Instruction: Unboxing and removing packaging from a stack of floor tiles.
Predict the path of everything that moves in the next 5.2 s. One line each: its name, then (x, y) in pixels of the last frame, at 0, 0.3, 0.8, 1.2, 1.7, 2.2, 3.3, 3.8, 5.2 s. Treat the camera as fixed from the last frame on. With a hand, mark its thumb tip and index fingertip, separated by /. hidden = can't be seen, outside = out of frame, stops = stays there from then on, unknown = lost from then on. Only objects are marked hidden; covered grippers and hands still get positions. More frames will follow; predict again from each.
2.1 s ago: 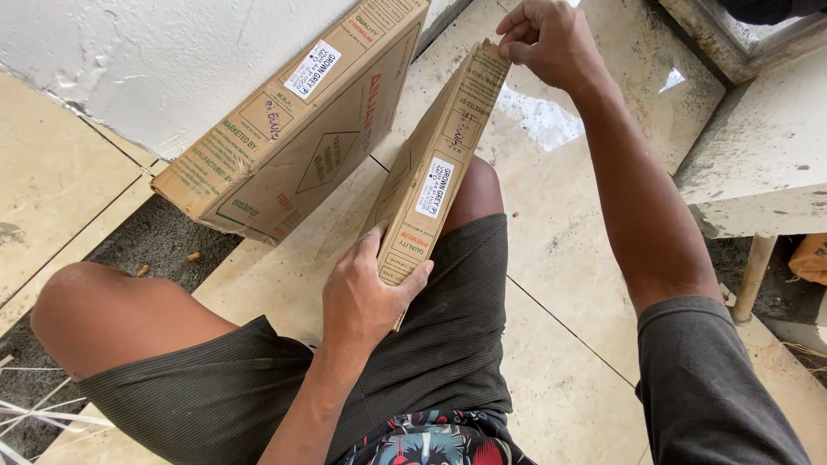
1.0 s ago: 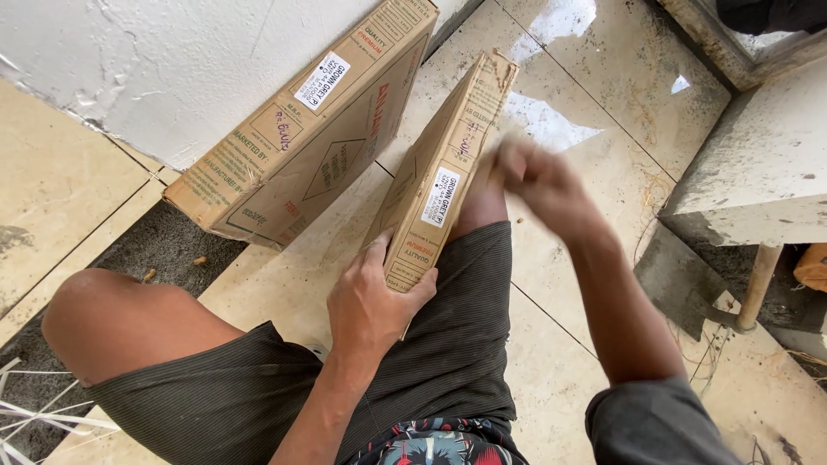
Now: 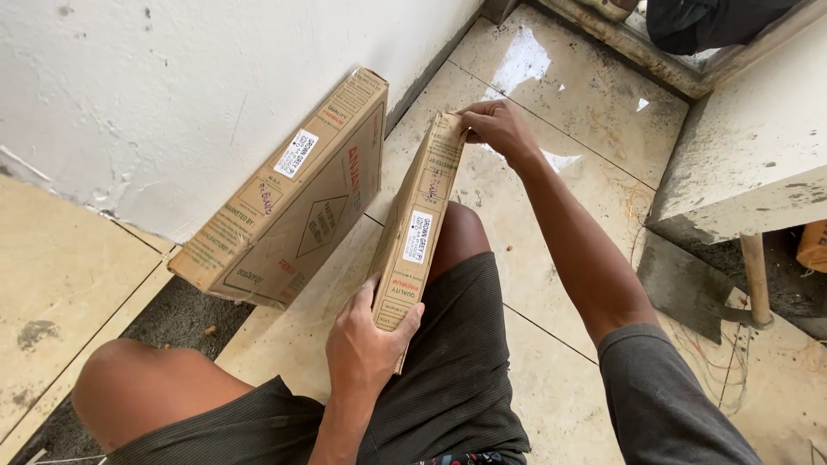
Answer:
brown cardboard tile box: (416, 226) (416, 225) (413, 227) (411, 221) (417, 221) (411, 223) (405, 221) (419, 212) (436, 246)
stack of floor tiles: hidden hidden hidden hidden hidden hidden (433, 147) (443, 148) (455, 175)
torn cardboard strip: hidden hidden hidden hidden hidden hidden (430, 188) (398, 352) hidden
left hand: (422, 308)/(377, 273) (419, 306)/(374, 275) (415, 304)/(371, 284) (414, 302)/(371, 284) (415, 300)/(377, 289) (414, 303)/(368, 282) (413, 299)/(368, 265) (423, 272)/(400, 210) (407, 189)/(424, 193)
right hand: (461, 117)/(454, 118) (464, 122)/(480, 135) (474, 155)/(469, 167) (468, 133)/(460, 151) (471, 143)/(477, 137) (446, 109)/(450, 114) (425, 208)/(448, 218) (449, 296)/(445, 313) (475, 191)/(483, 206)

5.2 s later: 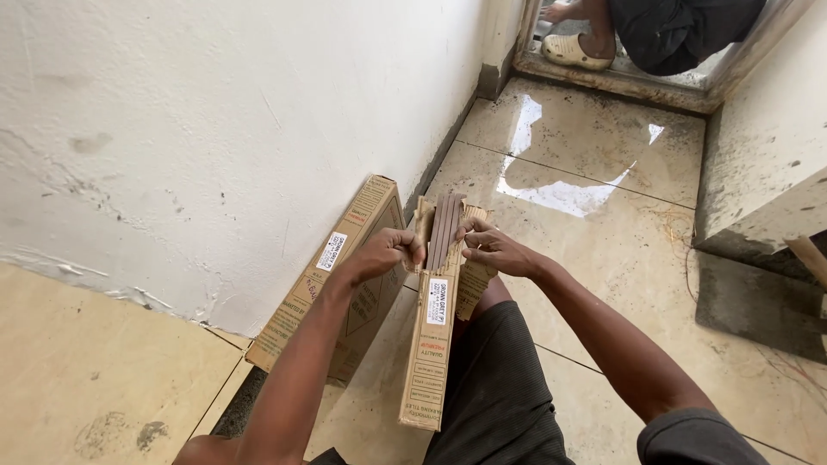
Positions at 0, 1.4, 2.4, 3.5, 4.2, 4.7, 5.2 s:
brown cardboard tile box: (438, 304) (438, 297) (434, 294) (425, 280) (420, 280) (413, 282) (417, 293)
stack of floor tiles: (443, 239) (443, 270) (440, 273) (436, 263) (432, 264) (428, 265) (432, 276)
left hand: (406, 258)/(420, 259) (408, 318)/(418, 354) (450, 321)/(435, 330) (432, 363)/(421, 342) (437, 344)/(423, 353) (438, 365)/(425, 364) (419, 400)/(413, 391)
right hand: (462, 250)/(475, 260) (446, 221)/(455, 234) (445, 225)/(461, 234) (430, 358)/(443, 352) (436, 343)/(465, 334) (432, 364)/(451, 351) (436, 358)/(463, 337)

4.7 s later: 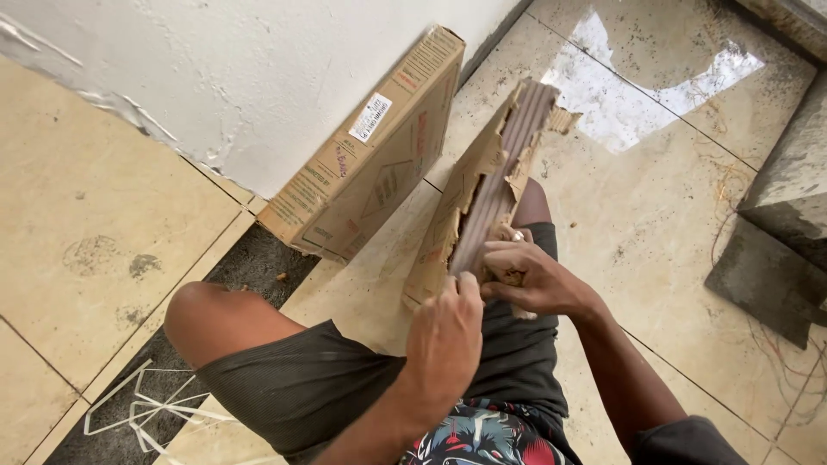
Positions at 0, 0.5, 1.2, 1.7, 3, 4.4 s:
brown cardboard tile box: (474, 200) (473, 213) (468, 228) (475, 235) (486, 217) (506, 206)
stack of floor tiles: (499, 183) (497, 197) (478, 211) (482, 216) (473, 196) (476, 185)
left hand: (482, 299)/(466, 295) (449, 329)/(445, 319) (442, 342)/(437, 311) (434, 345)/(435, 339) (467, 258)/(423, 219) (466, 258)/(429, 217)
right hand: (478, 299)/(501, 289) (481, 292)/(514, 275) (488, 306)/(465, 289) (498, 333)/(489, 327) (484, 216)/(490, 250) (545, 217)/(530, 223)

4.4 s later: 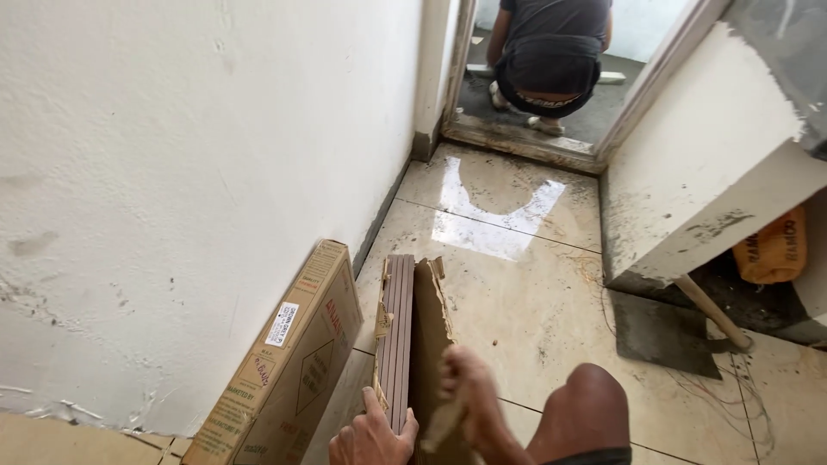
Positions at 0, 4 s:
brown cardboard tile box: (424, 355) (447, 371)
stack of floor tiles: (394, 346) (419, 376)
left hand: (409, 418)/(364, 390) (403, 457)/(386, 451)
right hand: (457, 353)/(448, 362) (421, 415)/(441, 369)

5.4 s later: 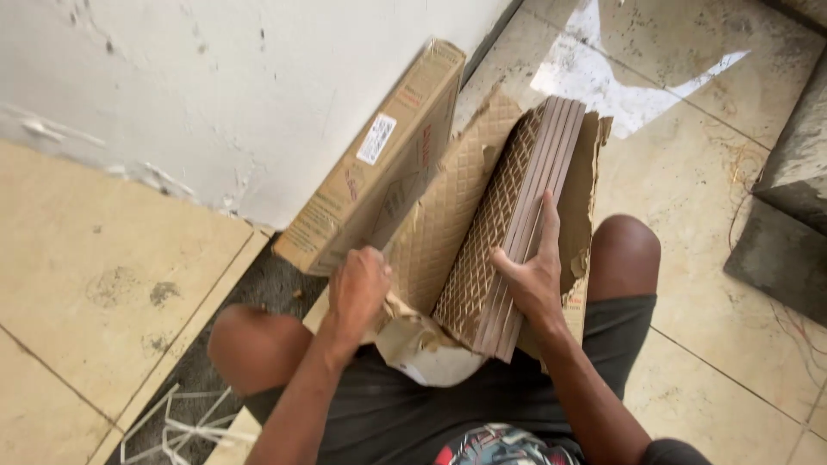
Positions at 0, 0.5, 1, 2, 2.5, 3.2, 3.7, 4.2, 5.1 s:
brown cardboard tile box: (459, 245) (480, 246) (454, 248) (513, 292) (515, 288) (515, 288) (532, 244) (529, 267) (534, 257)
stack of floor tiles: (517, 230) (507, 238) (529, 236) (496, 224) (486, 235) (488, 191) (484, 188) (480, 208) (488, 170)
large torn cardboard panel: (439, 220) (453, 235) (427, 243) hidden hidden (237, 378) stops
left hand: (391, 267)/(382, 275) (485, 181)/(460, 135) (411, 183)/(407, 180) unknown
right hand: (500, 253)/(554, 189) (491, 201)/(575, 160) (523, 202)/(604, 160) (491, 205)/(534, 143) (478, 212)/(518, 153) (505, 158)/(546, 123) (516, 152)/(570, 102) (575, 185)/(583, 198) (454, 307)/(452, 289)

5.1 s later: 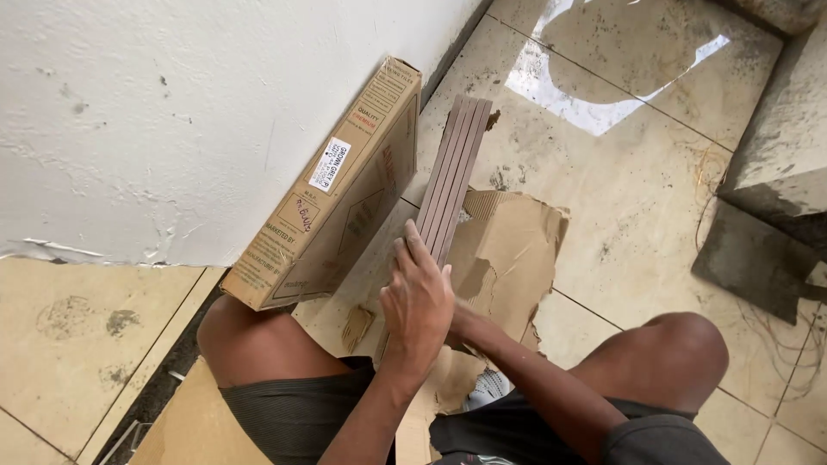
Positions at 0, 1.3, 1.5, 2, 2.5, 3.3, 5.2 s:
brown cardboard tile box: (498, 278) (522, 286) (528, 287) (507, 283) (507, 266) stops
stack of floor tiles: (445, 194) (441, 205) (447, 206) (462, 205) (462, 209) (455, 152) hidden
left hand: (448, 267)/(405, 224) (450, 270)/(402, 223) (449, 274)/(405, 228) (463, 278)/(417, 226) (466, 275)/(419, 225) (458, 227)/(414, 190) unknown
right hand: (418, 328)/(417, 309) (469, 326)/(468, 314) (486, 207)/(471, 196) (480, 177)/(475, 167) (512, 131)/(495, 131) (511, 39)/(482, 68) (478, 150)/(488, 158)

